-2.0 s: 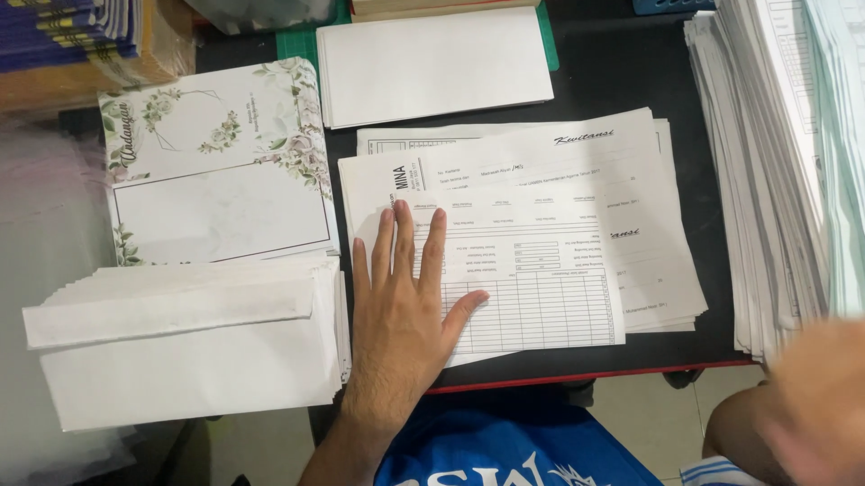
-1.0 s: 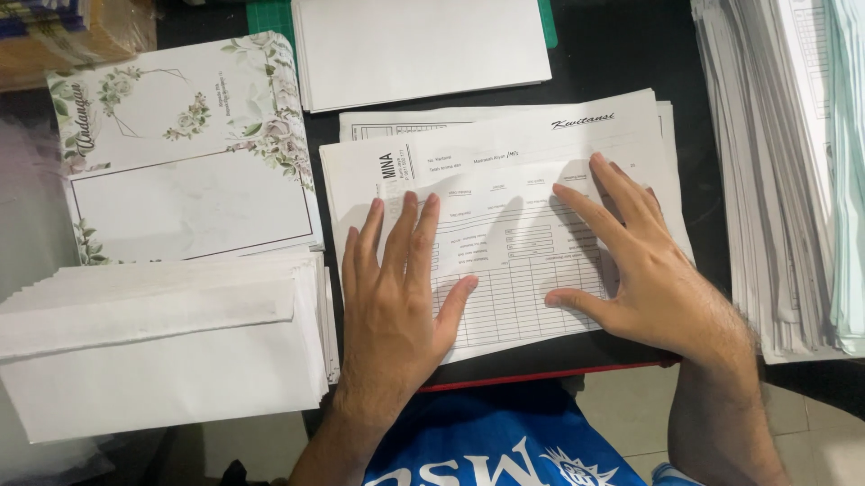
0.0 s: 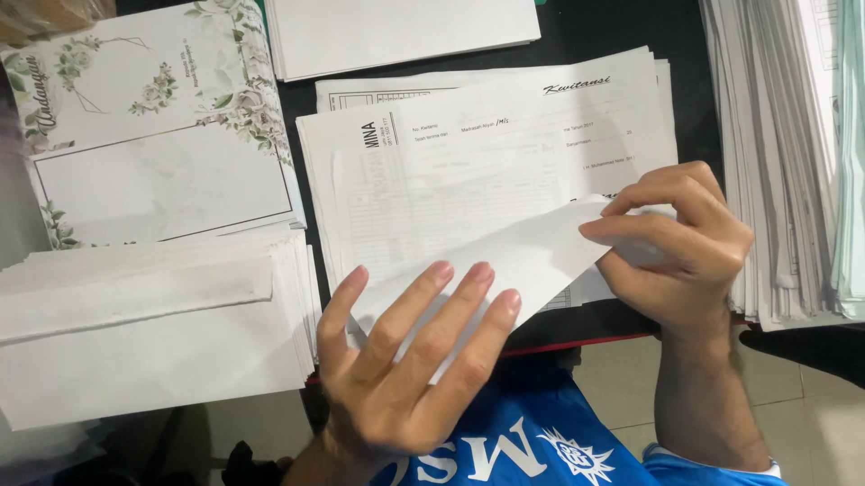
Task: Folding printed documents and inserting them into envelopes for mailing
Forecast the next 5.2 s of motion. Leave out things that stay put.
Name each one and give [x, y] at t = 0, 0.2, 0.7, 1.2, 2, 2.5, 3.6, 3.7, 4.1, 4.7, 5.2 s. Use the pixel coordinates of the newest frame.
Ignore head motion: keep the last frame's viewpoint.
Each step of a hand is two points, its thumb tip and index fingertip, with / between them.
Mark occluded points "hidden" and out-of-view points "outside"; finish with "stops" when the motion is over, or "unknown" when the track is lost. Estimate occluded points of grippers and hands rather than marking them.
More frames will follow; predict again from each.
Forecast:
white printed form with table grid: [476, 254] [470, 244] [460, 229] [456, 221] [458, 221] [459, 219] [465, 218] [471, 218] [478, 214] [485, 212] [468, 219]
left hand: [510, 290]/[508, 301] [457, 269]/[467, 265] [492, 292]/[477, 255] [500, 303]/[482, 277] [499, 300]/[503, 298] [503, 311]/[513, 301] [517, 339]/[506, 299] [519, 356]/[493, 293] [518, 361]/[478, 293] [512, 371]/[480, 290] [500, 376]/[483, 292]
right hand: [605, 227]/[592, 226] [589, 244]/[582, 238] [538, 299]/[529, 268] [537, 277]/[529, 259] [545, 295]/[527, 263] [551, 297]/[528, 264] [551, 303]/[521, 269] [552, 303]/[522, 266] [558, 304]/[527, 263] [569, 303]/[533, 260] [553, 305]/[519, 264]

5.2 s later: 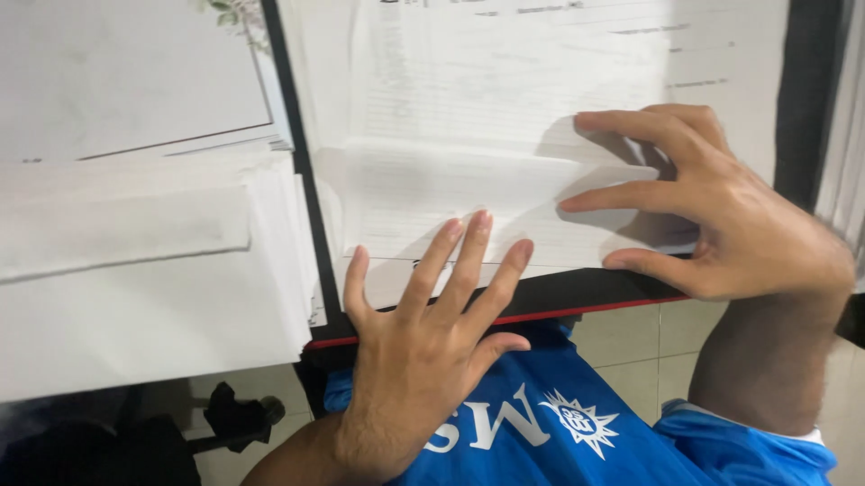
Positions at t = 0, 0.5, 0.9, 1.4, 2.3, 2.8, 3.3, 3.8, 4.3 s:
left hand: [531, 340]/[525, 243] [531, 349]/[530, 248] [524, 364]/[533, 254] [524, 357]/[534, 255] [524, 341]/[530, 255] [518, 341]/[532, 250] [514, 339]/[531, 254] [516, 328]/[512, 247] [519, 330]/[514, 247]
right hand: [608, 262]/[570, 211] [614, 261]/[559, 197] [618, 262]/[500, 168] [610, 272]/[557, 157] [635, 264]/[627, 169] [549, 262]/[513, 187] [525, 263]/[480, 190] [530, 256]/[481, 191] [531, 254]/[482, 191]

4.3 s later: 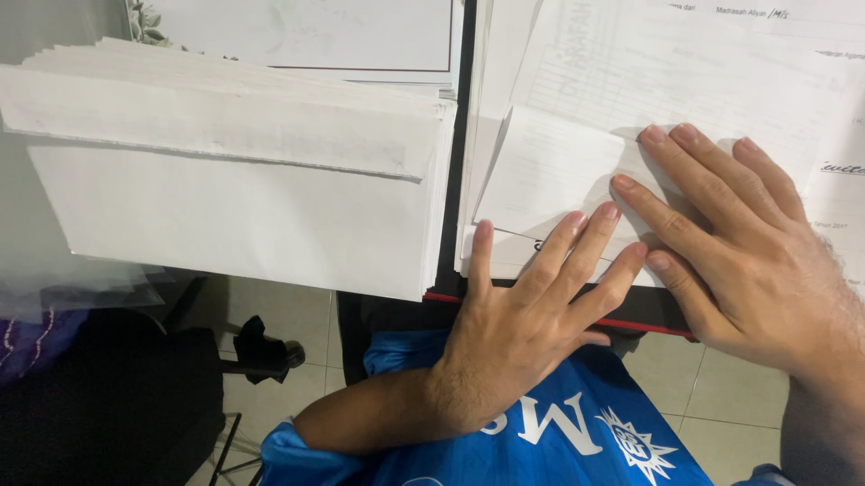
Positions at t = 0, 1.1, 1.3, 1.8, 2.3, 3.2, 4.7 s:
left hand: [600, 334]/[641, 246] [611, 338]/[640, 249] [612, 337]/[639, 249] [611, 339]/[637, 251] [615, 341]/[639, 248] [623, 343]/[634, 248] [610, 347]/[611, 296]
right hand: [655, 257]/[622, 182] [656, 254]/[622, 181] [654, 255]/[621, 180] [656, 256]/[621, 182] [659, 255]/[620, 181] [717, 247]/[693, 153] [548, 239]/[496, 126]

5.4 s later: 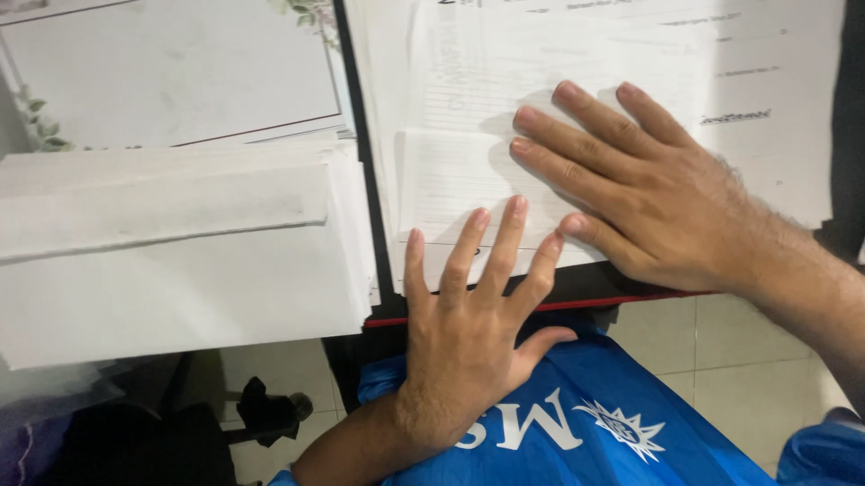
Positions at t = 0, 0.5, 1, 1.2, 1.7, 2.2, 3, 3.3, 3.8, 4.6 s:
white printed form with table grid: [551, 135] [550, 135] [559, 135] [560, 132] [562, 146] [598, 226] [693, 182] [654, 196] [666, 248] [653, 269]
left hand: [574, 334]/[554, 242] [580, 335]/[559, 229] [571, 315]/[563, 229] [549, 285]/[564, 226] [558, 309]/[556, 182] [556, 294]/[579, 269] [589, 268]/[529, 188] [592, 286]/[526, 145] [626, 301]/[571, 193] [685, 359]/[589, 201]
right hand: [563, 233]/[517, 140] [636, 203]/[617, 98] [647, 236]/[625, 137] [650, 256]/[638, 149] [640, 302]/[644, 187] [832, 288]/[720, 181] [790, 208]/outside [777, 195]/[850, 40] [800, 200]/[778, 95] [783, 287]/[754, 125]

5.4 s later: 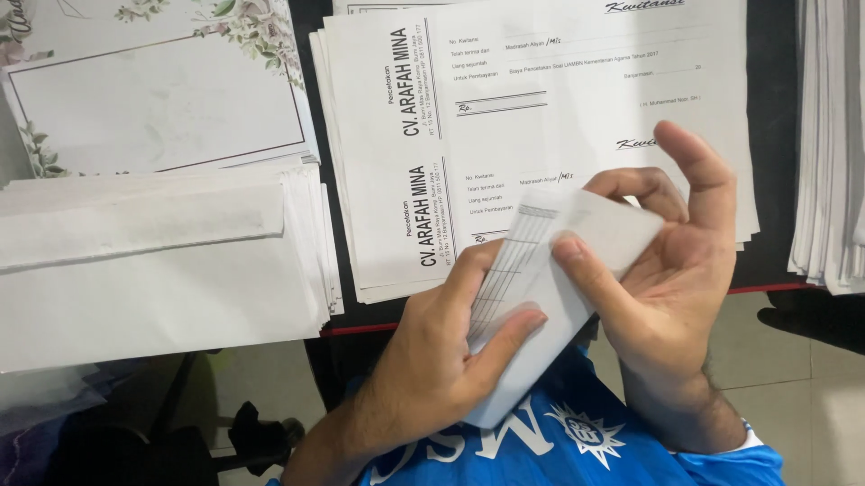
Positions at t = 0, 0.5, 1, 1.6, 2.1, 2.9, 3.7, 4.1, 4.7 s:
white printed form with table grid: [547, 304] [534, 320] [518, 325] [536, 299] [536, 295] [532, 323] [526, 329] [524, 330] [572, 261]
left hand: [538, 322]/[521, 240] [514, 310]/[525, 240] [504, 297]/[518, 216] [477, 304]/[491, 266] [507, 325]/[530, 285] [511, 314]/[511, 259] [505, 307]/[526, 223] [503, 306]/[523, 222] [476, 297]/[475, 237]
right hand: [568, 241]/[663, 133] [558, 242]/[592, 188] [547, 240]/[559, 197] [596, 204]/[620, 181] [601, 217]/[630, 192] [576, 218]/[598, 186] [558, 219]/[562, 201] [554, 219]/[560, 201] [698, 161]/[707, 143]

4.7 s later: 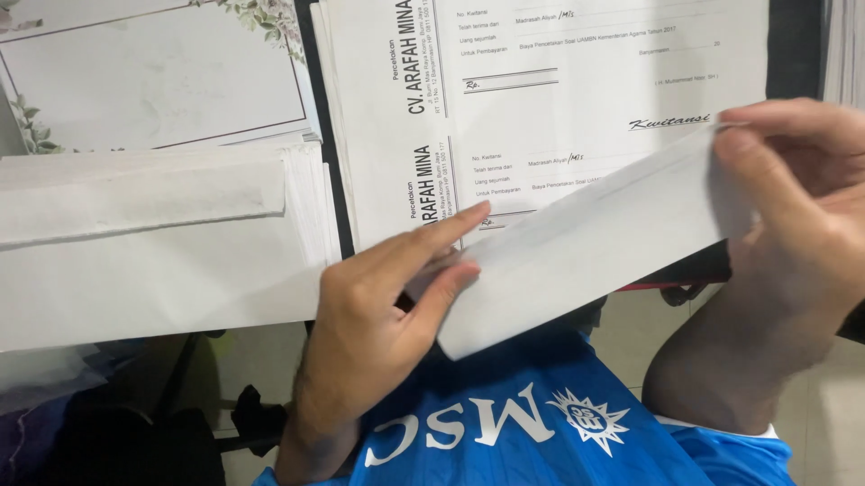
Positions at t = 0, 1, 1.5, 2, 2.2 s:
white printed form with table grid: [581, 243] [606, 206] [584, 185] [566, 176] [566, 170]
left hand: [481, 279]/[483, 216] [482, 220]/[496, 185] [450, 168]/[471, 144] [474, 163]/[471, 150] [468, 164]/[473, 146]
right hand: [716, 139]/[726, 120] [743, 115]/[758, 101] [729, 134]/[671, 112] [671, 122]/[643, 122] [654, 140]/[653, 141]

